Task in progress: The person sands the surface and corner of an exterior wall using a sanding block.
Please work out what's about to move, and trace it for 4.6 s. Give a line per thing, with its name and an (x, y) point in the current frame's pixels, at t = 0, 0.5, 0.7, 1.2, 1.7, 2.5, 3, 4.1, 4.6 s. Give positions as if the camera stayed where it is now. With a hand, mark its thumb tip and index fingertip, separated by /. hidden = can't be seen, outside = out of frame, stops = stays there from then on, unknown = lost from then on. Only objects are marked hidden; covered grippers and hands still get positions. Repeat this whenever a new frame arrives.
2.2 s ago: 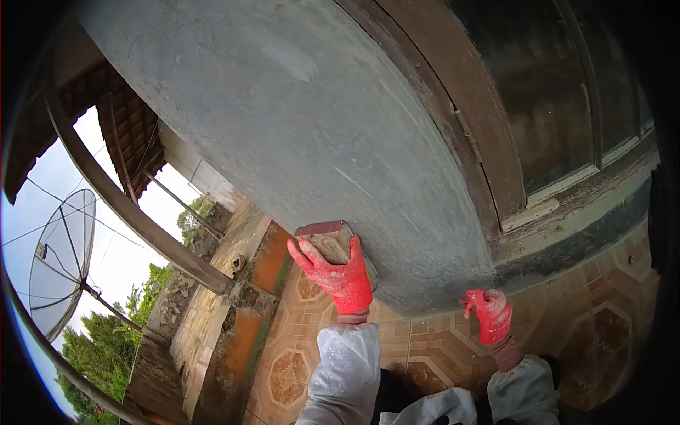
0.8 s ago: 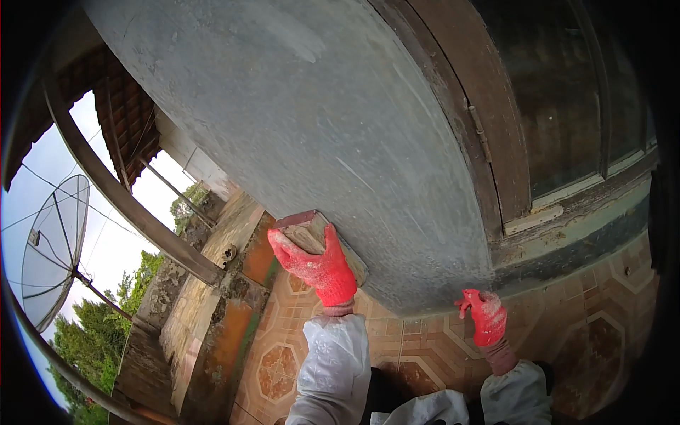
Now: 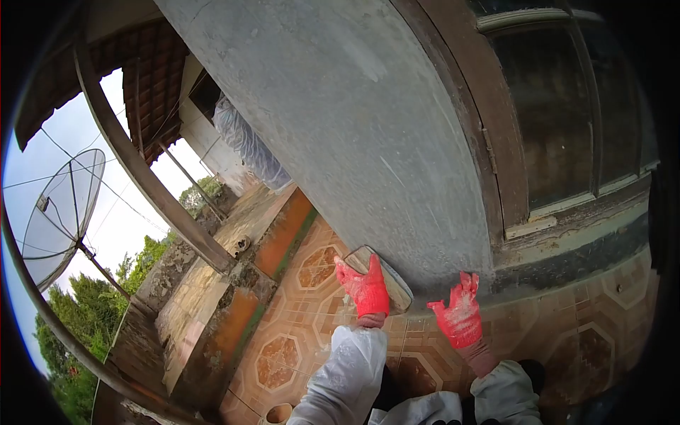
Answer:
wooden sanding block: (377, 277) (370, 267) (363, 261) (353, 258) (347, 255) (360, 240) (330, 239) (333, 257) (347, 239)
left hand: (377, 255)/(335, 259) (377, 254)/(338, 256) (372, 252)/(336, 258) (349, 255)/(338, 252) (339, 260)/(337, 249) (344, 308)/(348, 298) (346, 331)/(350, 322) (374, 324)/(382, 318) (366, 323)/(374, 320)
right hand: (432, 307)/(452, 293) (371, 300)/(383, 272) (374, 298)/(382, 273) (363, 287)/(362, 274) (348, 267)/(345, 256) (358, 250)/(350, 240) (329, 238)/(320, 228) (329, 243)/(319, 244) (328, 246)/(314, 250)

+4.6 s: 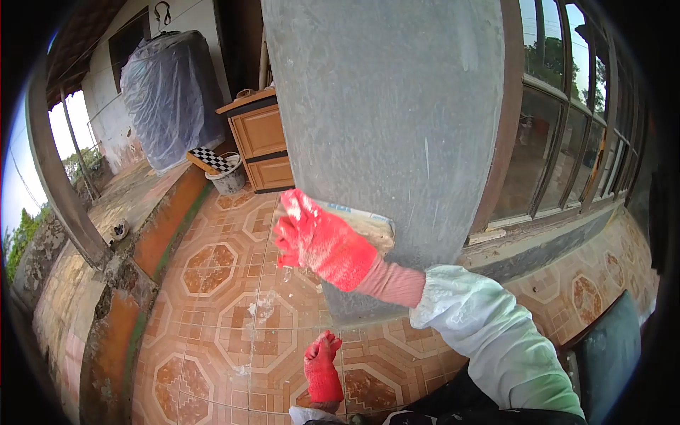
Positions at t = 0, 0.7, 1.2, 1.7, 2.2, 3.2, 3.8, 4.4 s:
wooden sanding block: (342, 231) (359, 285) (388, 285) (414, 291) (436, 287) (460, 237) (435, 229) (469, 206)
left hand: (322, 338)/(326, 333) (329, 348)/(334, 343) (335, 350)/(340, 344) (333, 350)/(337, 342) (342, 345)/(344, 339) (306, 324)/(308, 319) (356, 327)/(358, 323) (355, 328)/(357, 324)
right hand: (311, 238)/(282, 243) (320, 299)/(298, 306) (358, 333)/(342, 319) (387, 314)/(382, 299) (405, 287)/(412, 272) (428, 259)/(436, 240) (408, 255)/(416, 239) (434, 235)/(458, 224)

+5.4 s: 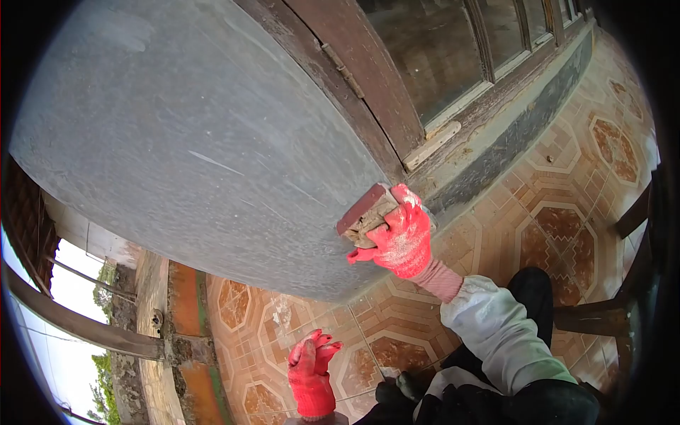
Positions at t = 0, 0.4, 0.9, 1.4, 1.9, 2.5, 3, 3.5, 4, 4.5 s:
wooden sanding block: (376, 220) (398, 245) (393, 248) (358, 248) (280, 249) (191, 245) (195, 266) (199, 279) (209, 274) (206, 274)
left hand: (306, 344)/(315, 332) (306, 343)/(312, 333) (305, 343)/(313, 332) (323, 330)/(319, 314) (352, 275)/(315, 265) (224, 238)/(218, 237) (217, 257)/(186, 280) (223, 273)/(185, 292) (235, 261)/(192, 288) (231, 260)/(187, 299)
right hand: (357, 256)/(371, 235) (369, 268)/(386, 239) (374, 275)/(391, 255) (340, 276)/(356, 258) (287, 276)/(276, 248) (226, 287)/(194, 282) (205, 180)/(151, 178) (213, 166)/(155, 163) (219, 171)/(153, 170) (245, 209)/(179, 204)

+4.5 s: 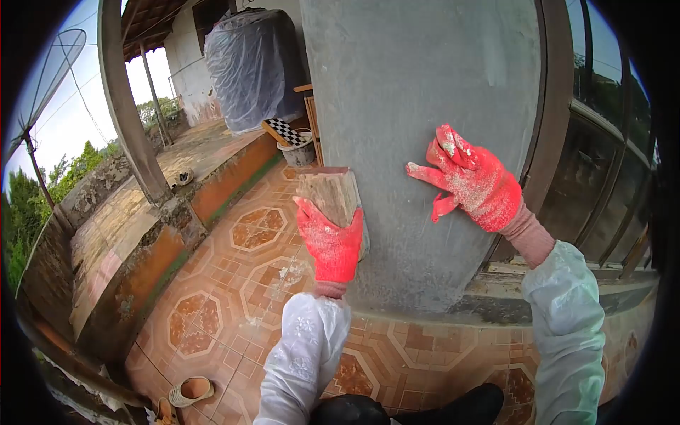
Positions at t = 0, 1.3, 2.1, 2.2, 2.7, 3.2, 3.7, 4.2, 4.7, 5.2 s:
wooden sanding block: (331, 205) (349, 260) (322, 181) (342, 207) (342, 208) (337, 201) (339, 196) (382, 190) (417, 194) (435, 261)
left hand: (358, 216)/(296, 204) (369, 266)/(335, 245) (348, 188)/(288, 173) (360, 217)/(312, 197) (366, 218)/(311, 203) (360, 210)/(308, 193) (363, 205)/(312, 189) (399, 208)/(363, 180) (425, 224)/(401, 190) (425, 270)/(429, 259)
right hand: (438, 210)/(417, 168) (444, 193)/(421, 156) (441, 197)/(422, 158) (442, 196)/(423, 157) (447, 194)/(427, 155) (450, 190)/(428, 155) (452, 190)/(427, 156) (455, 188)/(429, 155) (452, 181)/(428, 155) (412, 285)/(430, 260)

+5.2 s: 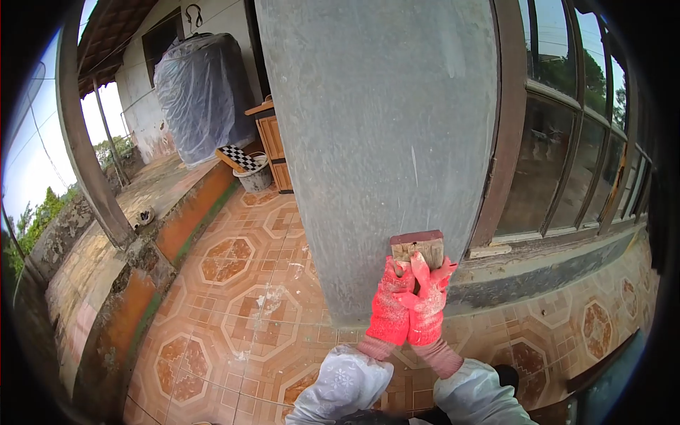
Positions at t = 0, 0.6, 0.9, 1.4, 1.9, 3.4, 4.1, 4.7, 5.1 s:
wooden sanding block: (418, 258) (432, 215) (436, 258) (454, 246) (469, 220) (440, 270) (454, 198) (408, 216) (372, 187)
left hand: (409, 270)/(410, 258) (400, 282)/(397, 252) (360, 307)/(357, 277) (364, 329)/(369, 315) (376, 329)/(384, 318) (385, 333)/(391, 321) (362, 328)/(372, 318) (335, 342)/(344, 331) (322, 344)/(332, 334)
right hand: (400, 287)/(413, 258) (421, 229)/(441, 204) (419, 266)/(441, 249) (436, 256)/(458, 236) (453, 232)/(477, 207) (414, 285)/(440, 258) (439, 208)/(461, 173) (394, 231)/(399, 199) (360, 223)/(344, 190)

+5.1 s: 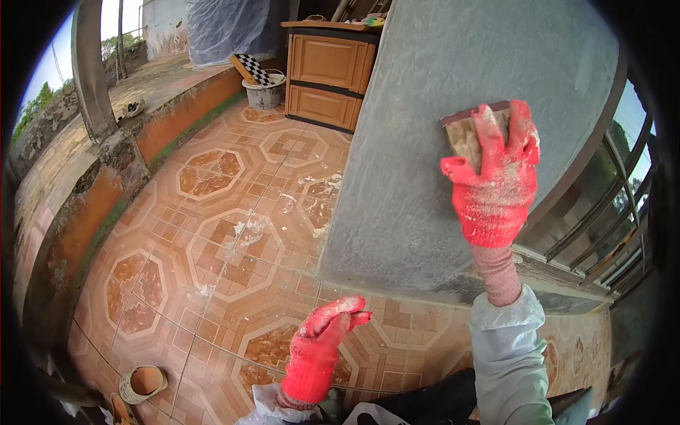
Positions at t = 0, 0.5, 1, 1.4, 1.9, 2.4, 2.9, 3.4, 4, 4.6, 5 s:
wooden sanding block: (481, 145) (453, 142) (407, 124) (356, 243) (356, 253) (358, 249) (349, 232) (332, 212) (366, 180) (356, 205) (398, 212)
left hand: (344, 316)/(354, 303) (313, 316)/(322, 300) (289, 313)/(297, 295) (266, 319)/(276, 302) (261, 319)/(274, 303) (268, 320)/(275, 301) (268, 315)/(274, 298) (274, 307)/(285, 291) (283, 313)/(294, 296) (277, 320)/(284, 303) (285, 316)/(293, 302)
right hand: (440, 178)/(452, 131) (429, 159)/(434, 120) (377, 158)/(370, 118) (330, 253)/(309, 230) (315, 276)/(294, 256) (317, 263)/(303, 239) (306, 252)/(293, 224) (346, 194)/(316, 170) (373, 194)/(341, 164) (350, 206)/(325, 173) (356, 233)/(352, 196)

